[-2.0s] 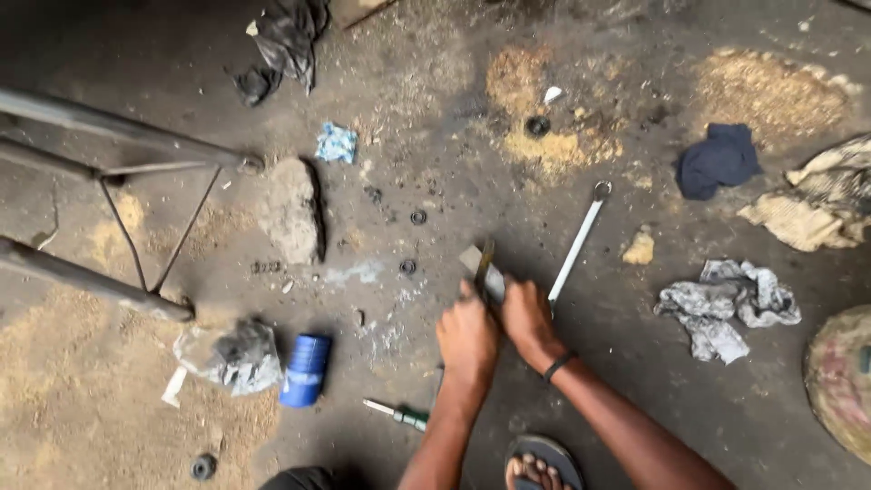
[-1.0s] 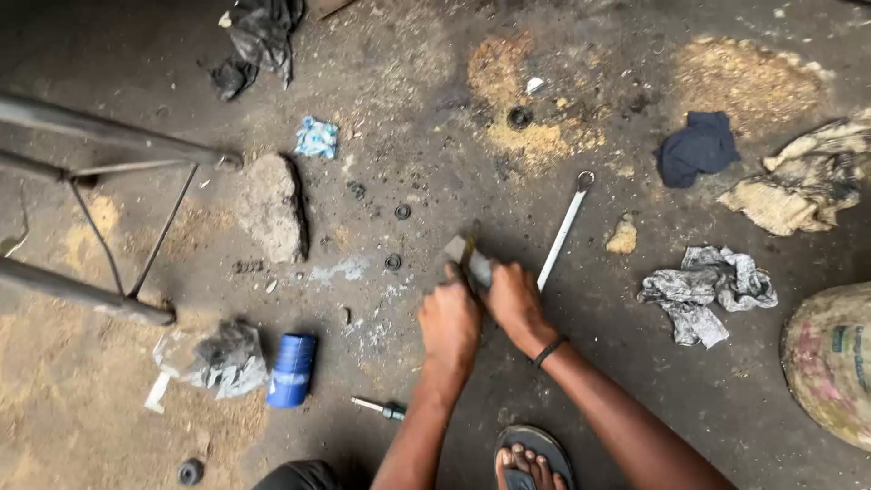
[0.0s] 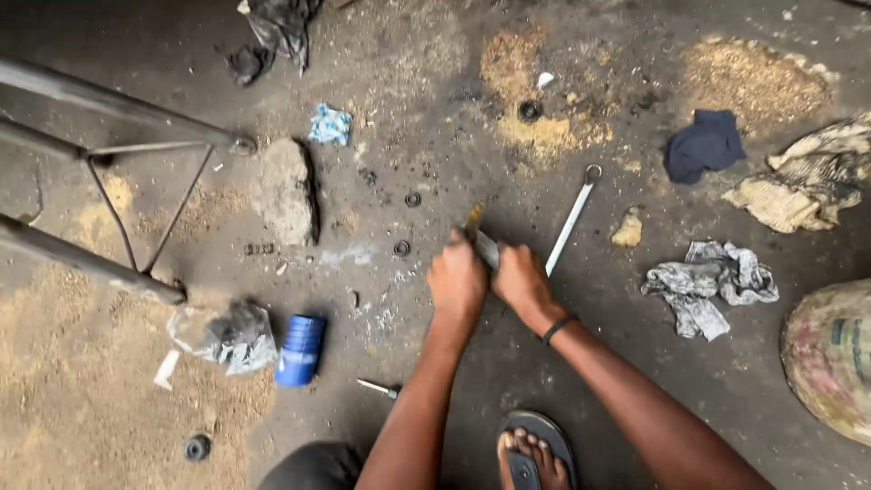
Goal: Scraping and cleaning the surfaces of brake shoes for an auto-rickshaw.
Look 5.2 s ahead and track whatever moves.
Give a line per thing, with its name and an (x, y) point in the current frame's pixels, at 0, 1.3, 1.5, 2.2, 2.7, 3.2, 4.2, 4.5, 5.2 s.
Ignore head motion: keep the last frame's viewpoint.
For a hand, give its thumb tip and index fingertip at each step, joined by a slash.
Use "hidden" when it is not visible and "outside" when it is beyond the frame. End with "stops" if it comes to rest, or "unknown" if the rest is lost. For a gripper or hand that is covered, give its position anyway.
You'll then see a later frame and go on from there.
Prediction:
curved grey brake shoe: (487, 250) (474, 261) (485, 255) (469, 246) (465, 254) (481, 253) (483, 238) (475, 262) (477, 266)
long hacksaw blade: (472, 223) (451, 249) (450, 242) (456, 225) (453, 242) (475, 236) (485, 231) (457, 227) (471, 261)
left hand: (463, 254)/(455, 245) (454, 265)/(461, 264) (446, 252)/(442, 254) (467, 263)/(443, 237) (466, 265)/(439, 254) (469, 275)/(450, 250) (485, 267)/(473, 260) (462, 261)/(441, 250) (476, 283)/(454, 269)
right hand: (504, 263)/(500, 257) (469, 281)/(471, 259) (467, 274)/(494, 248) (488, 251)/(483, 251) (484, 253)/(482, 262) (496, 263)/(499, 247) (492, 270)/(494, 247) stops

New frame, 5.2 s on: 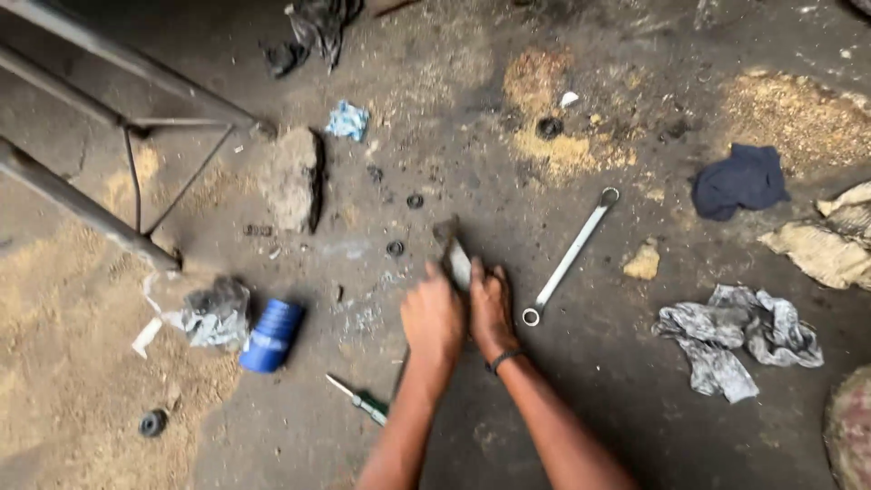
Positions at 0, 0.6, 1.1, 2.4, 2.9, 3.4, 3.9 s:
curved grey brake shoe: (459, 264) (457, 256) (464, 246) (458, 235) (462, 245) (458, 253) (463, 252)
long hacksaw blade: (446, 250) (444, 235) (452, 236) (463, 240) (450, 231) (439, 233) (437, 235)
left hand: (446, 274)/(427, 257) (447, 256)/(430, 251) (444, 266)/(432, 263) (449, 275)/(443, 265) (449, 268)/(432, 242) (436, 254)/(423, 237) (423, 274)/(417, 262)
right hand: (475, 272)/(479, 249) (475, 264)/(478, 242) (477, 256)/(480, 241) (483, 260)/(481, 239) (480, 247)/(471, 256) (480, 244)/(492, 246) (464, 279)/(483, 245)

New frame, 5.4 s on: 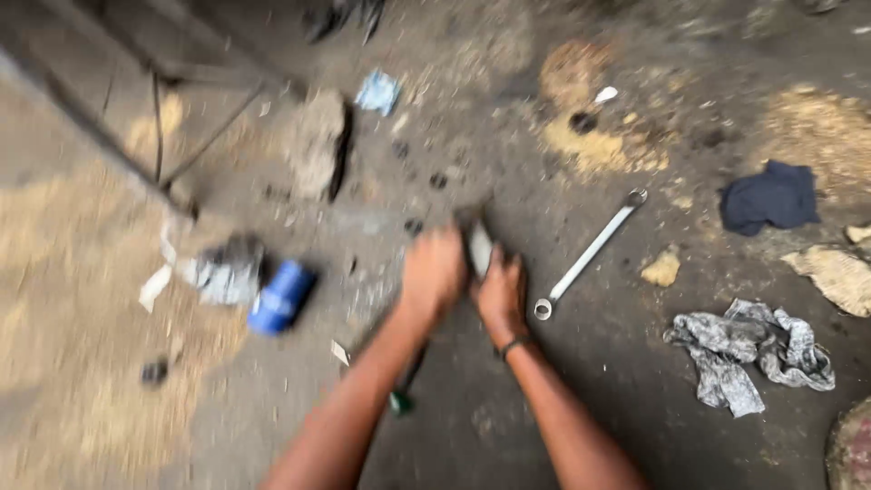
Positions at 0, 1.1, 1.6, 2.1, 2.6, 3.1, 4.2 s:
long hacksaw blade: (468, 222) (468, 192) (479, 224) (458, 194) (437, 200) (468, 196) (471, 233)
left hand: (450, 233)/(448, 228) (453, 231)/(445, 214) (458, 248)/(454, 239) (440, 229)/(433, 227) (429, 237)/(414, 221) (458, 229)/(445, 228) (469, 254)/(444, 234)

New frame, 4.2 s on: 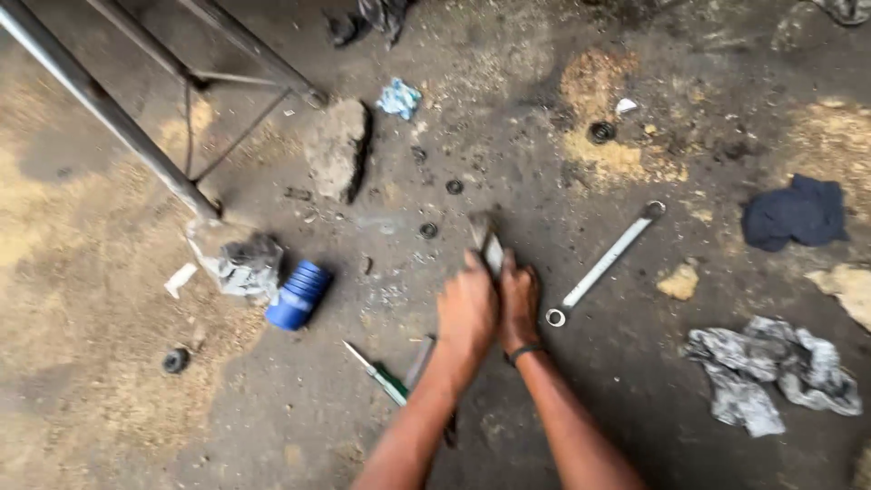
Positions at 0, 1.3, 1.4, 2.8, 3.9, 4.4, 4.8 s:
long hacksaw blade: (486, 238) (470, 227) (489, 219) (483, 216) (485, 205) (484, 189) (484, 187)
left hand: (483, 259)/(458, 237) (480, 271)/(451, 259) (477, 254)/(465, 247) (463, 246)/(457, 233) (470, 242)/(457, 215) (472, 231)/(463, 217) (467, 231)/(458, 212)
right hand: (502, 261)/(504, 241) (492, 268)/(512, 237) (505, 241)/(505, 263) (496, 266)/(510, 232) (488, 277)/(508, 239) (480, 275)/(501, 240) (481, 274)/(503, 239)

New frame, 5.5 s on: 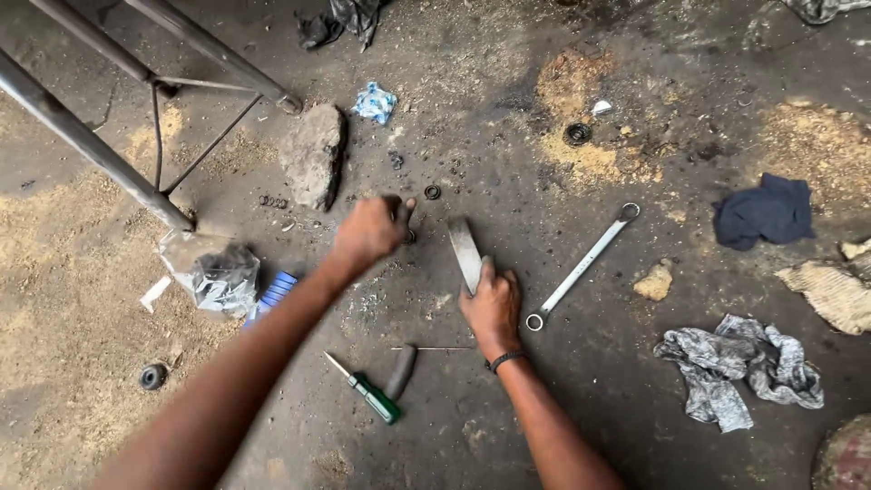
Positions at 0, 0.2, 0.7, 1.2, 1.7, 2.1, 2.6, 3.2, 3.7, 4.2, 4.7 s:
long hacksaw blade: (406, 211) (410, 216) (467, 215) (473, 225) (474, 231) (476, 230) (463, 213) (468, 201) (472, 225) (474, 205) (468, 209)
left hand: (410, 198)/(399, 220) (416, 221)/(400, 221) (452, 251)/(441, 228) (456, 255)/(443, 234) (455, 258)/(447, 238) (455, 267)/(450, 247) (459, 262)/(443, 236) (475, 254)/(446, 234) (449, 252)/(445, 223) (446, 235)/(446, 214) (442, 233)/(440, 219)
right hand: (466, 284)/(491, 257) (468, 287)/(490, 259) (466, 286)/(486, 260) (477, 284)/(491, 253) (473, 291)/(492, 256) (489, 274)/(496, 249) (485, 287)/(492, 257) (478, 285)/(493, 255) (476, 292)/(496, 258) stops

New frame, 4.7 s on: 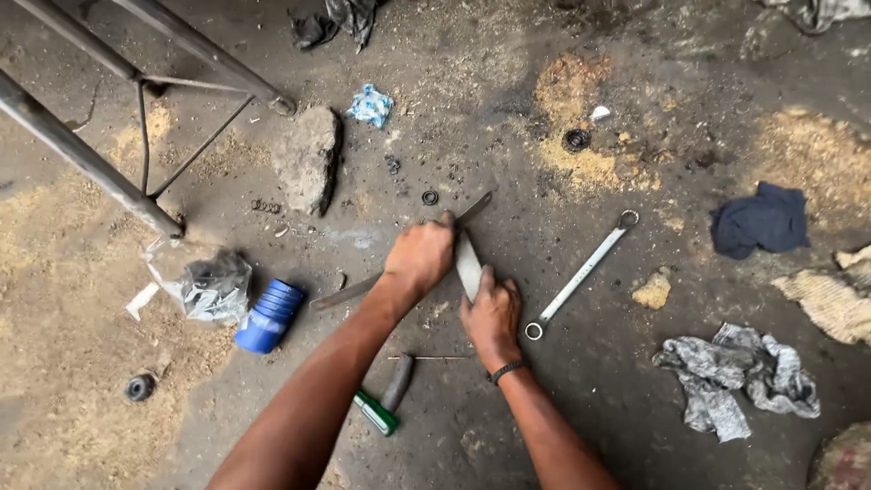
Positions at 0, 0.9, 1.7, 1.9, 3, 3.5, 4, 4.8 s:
long hacksaw blade: (468, 215) (469, 253) (453, 236) (455, 211) (453, 223) (453, 229) (446, 228) (448, 211)
left hand: (442, 239)/(440, 225) (447, 279)/(442, 264) (430, 260)/(429, 244) (435, 247)/(432, 241) (442, 262)/(437, 250) (450, 267)/(443, 257) (449, 263)/(441, 262) (441, 251)/(437, 250)

